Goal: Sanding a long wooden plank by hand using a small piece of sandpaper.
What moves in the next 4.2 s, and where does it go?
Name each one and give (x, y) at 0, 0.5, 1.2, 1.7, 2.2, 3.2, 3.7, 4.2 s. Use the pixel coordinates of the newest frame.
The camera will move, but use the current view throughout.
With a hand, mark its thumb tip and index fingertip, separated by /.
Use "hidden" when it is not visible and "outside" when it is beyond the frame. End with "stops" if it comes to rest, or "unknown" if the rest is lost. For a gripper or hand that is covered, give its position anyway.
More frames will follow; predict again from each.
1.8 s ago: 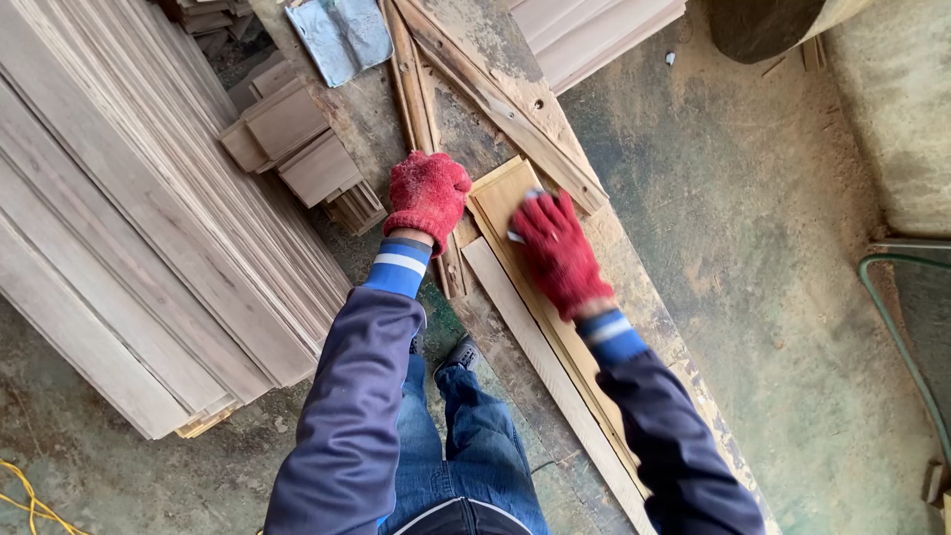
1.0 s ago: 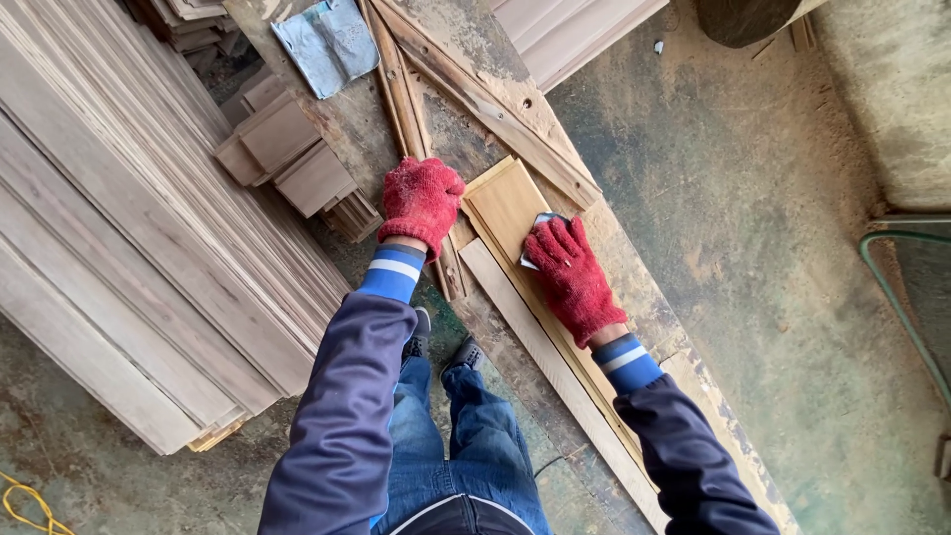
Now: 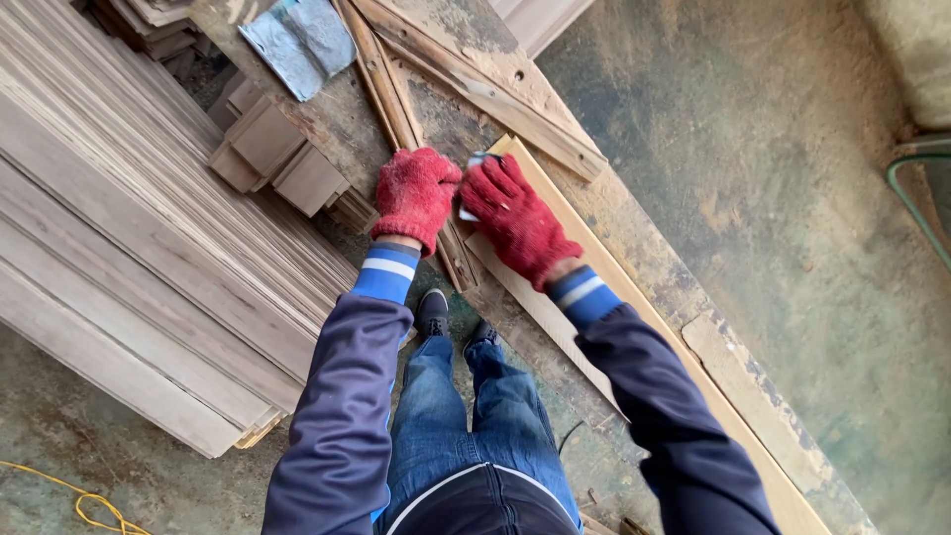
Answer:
small folded piece of blue-white sandpaper: (477, 187) (491, 221) (521, 188) (515, 167) (604, 303) (605, 314) (602, 342) (672, 408)
left hand: (458, 176)/(457, 178) (459, 179)/(457, 181) (461, 188)/(463, 186) (462, 182)/(460, 180) (473, 189)/(471, 187) (438, 202)/(444, 192) (436, 207)/(442, 195) (517, 221)/(496, 179)
right hand: (460, 215)/(458, 187) (481, 240)/(469, 217) (489, 207)/(503, 188) (486, 186)/(501, 165) (576, 316)/(583, 293) (576, 321)/(609, 302) (573, 351)/(603, 329) (645, 416)/(657, 394)

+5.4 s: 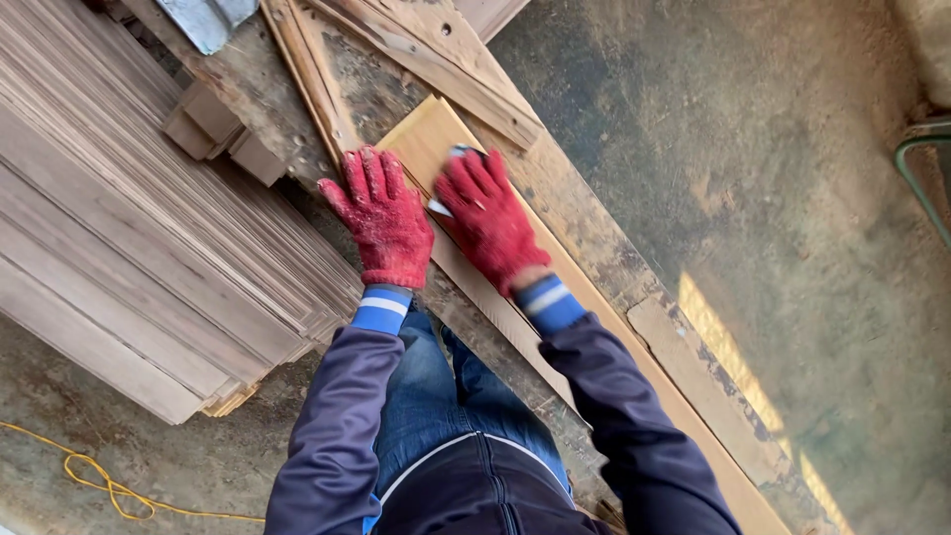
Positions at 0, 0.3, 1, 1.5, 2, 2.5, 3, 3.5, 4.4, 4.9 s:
small folded piece of blue-white sandpaper: (453, 181) (504, 230) (407, 113) (433, 158) (467, 172) (459, 159) (540, 249) (515, 234) (580, 267) (546, 269)
left hand: (419, 193)/(388, 154) (409, 186)/(380, 151) (407, 192)/(378, 155) (407, 184)/(380, 147) (418, 184)/(390, 146) (421, 179)/(394, 141) (430, 184)/(404, 142) (425, 189)/(401, 152) (422, 190)/(400, 156) (418, 194)/(395, 160)
right hand: (430, 210)/(439, 182) (480, 253)/(487, 227) (386, 145)/(395, 115) (408, 191)/(416, 156) (453, 200)/(452, 171) (440, 187)/(443, 160) (509, 269)/(524, 247) (482, 250)/(507, 218) (552, 271)/(575, 251) (521, 267)/(542, 247)

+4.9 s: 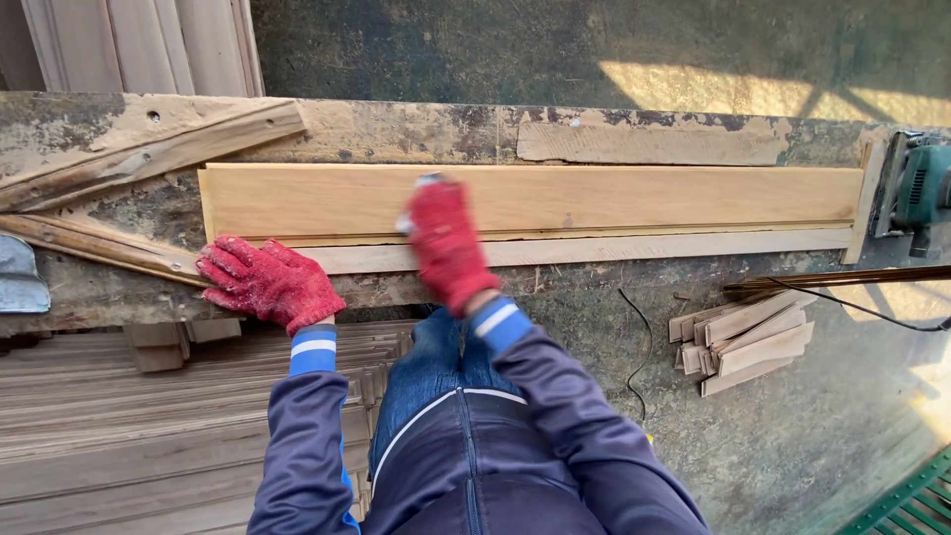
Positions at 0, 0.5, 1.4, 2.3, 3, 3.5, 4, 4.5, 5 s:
small folded piece of blue-white sandpaper: (423, 204) (635, 242) (484, 267) (603, 263) (578, 244) (532, 243) (412, 227) (436, 256) (634, 253)
left hand: (272, 243)/(224, 236) (278, 249)/(227, 249) (414, 248)/(346, 225) (416, 253)/(343, 236) (418, 254)/(347, 239) (418, 257)/(347, 244) (420, 264)/(345, 247) (415, 260)/(345, 243) (425, 249)/(352, 227)
right hand: (404, 221)/(400, 191) (617, 261)/(615, 236) (498, 291)/(478, 278) (618, 281)/(589, 275) (588, 266)/(563, 255) (535, 266)/(517, 257) (426, 255)/(398, 238) (444, 276)/(426, 267) (638, 279)/(618, 262)

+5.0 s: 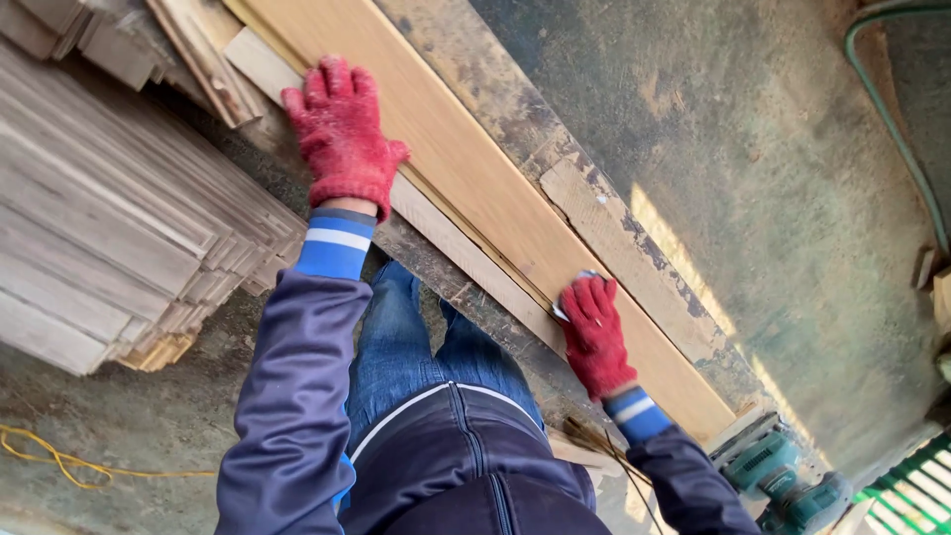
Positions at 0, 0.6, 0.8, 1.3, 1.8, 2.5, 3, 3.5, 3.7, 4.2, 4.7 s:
small folded piece of blue-white sandpaper: (578, 296) (610, 306) (615, 307) (615, 260) (505, 206) (537, 209) (528, 215) (671, 383) (625, 319) (645, 366) (610, 351)
left hand: (404, 148)/(352, 63) (391, 131)/(355, 68) (387, 130)/(350, 70) (397, 123)/(362, 67) (405, 121)/(361, 46) (417, 127)/(356, 42) (402, 129)/(340, 43) (518, 212)/(468, 174) (515, 217)/(465, 181) (519, 220)/(462, 184) (514, 221)/(455, 184)
right hand: (564, 322)/(561, 292) (591, 330)/(601, 300) (587, 322)/(602, 296) (592, 262)/(598, 253) (471, 220)/(493, 192) (507, 216)/(527, 195) (495, 232)/(513, 203) (657, 399)/(659, 376) (602, 334)/(613, 314) (640, 387)/(635, 364) (609, 372)/(600, 352)

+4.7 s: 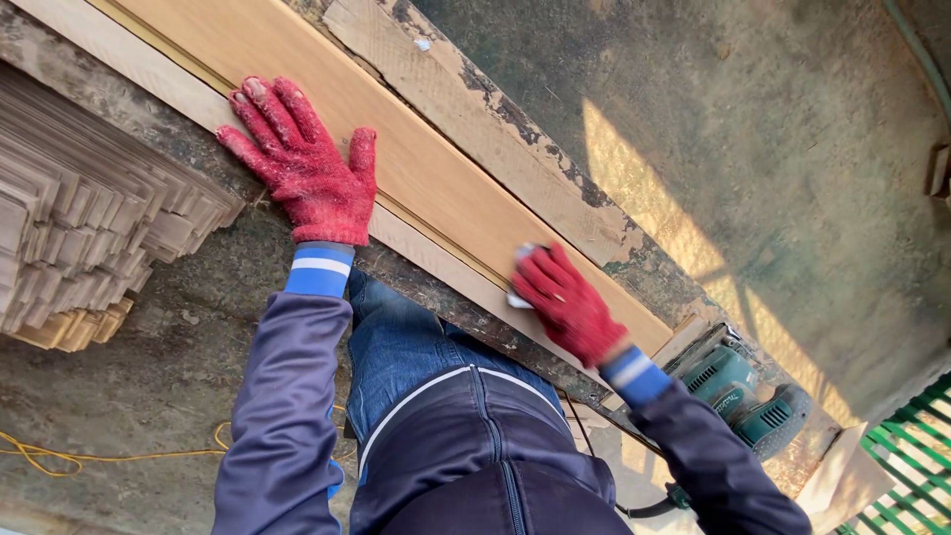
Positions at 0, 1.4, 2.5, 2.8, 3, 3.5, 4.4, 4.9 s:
small folded piece of blue-white sandpaper: (528, 276) (530, 277) (575, 209) (669, 314) (563, 250) (630, 309) (658, 354) (719, 374)
left hand: (370, 124)/(278, 79) (372, 123)/(286, 75) (457, 159)/(398, 81) (461, 191)/(418, 89) (454, 195)/(410, 95) (442, 186)/(385, 100) (442, 184)/(390, 113) (444, 181)/(393, 108)
right hand: (534, 303)/(511, 278) (525, 306)/(513, 276) (543, 215)/(570, 187) (659, 301)/(676, 298) (529, 256)/(557, 235) (603, 306)/(638, 296) (633, 349)/(657, 342) (694, 373)/(711, 370)

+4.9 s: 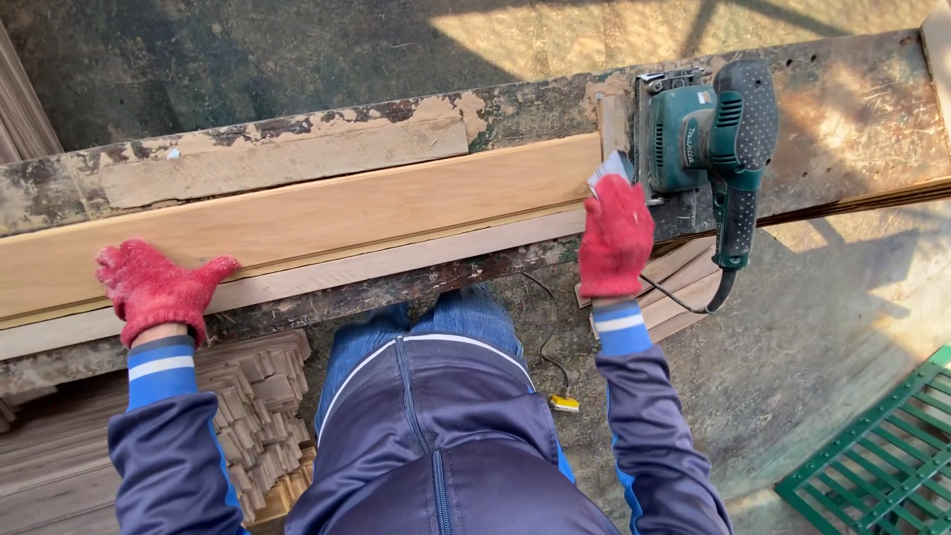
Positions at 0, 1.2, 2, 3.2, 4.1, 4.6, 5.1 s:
small folded piece of blue-white sandpaper: (611, 177) (547, 183) (429, 211) (549, 190) (377, 194) (347, 206) (437, 167)
left hand: (233, 261)/(136, 259) (282, 255)/(158, 225) (279, 252)/(156, 217) (276, 241)/(152, 217) (265, 260)/(143, 227) (256, 260)/(135, 234) (244, 259)/(119, 232)
right hand: (588, 199)/(597, 182) (538, 205)/(527, 178) (443, 241)/(414, 199) (545, 217)/(544, 177) (380, 210)/(364, 180) (354, 233)/(328, 195) (428, 181)/(430, 143)

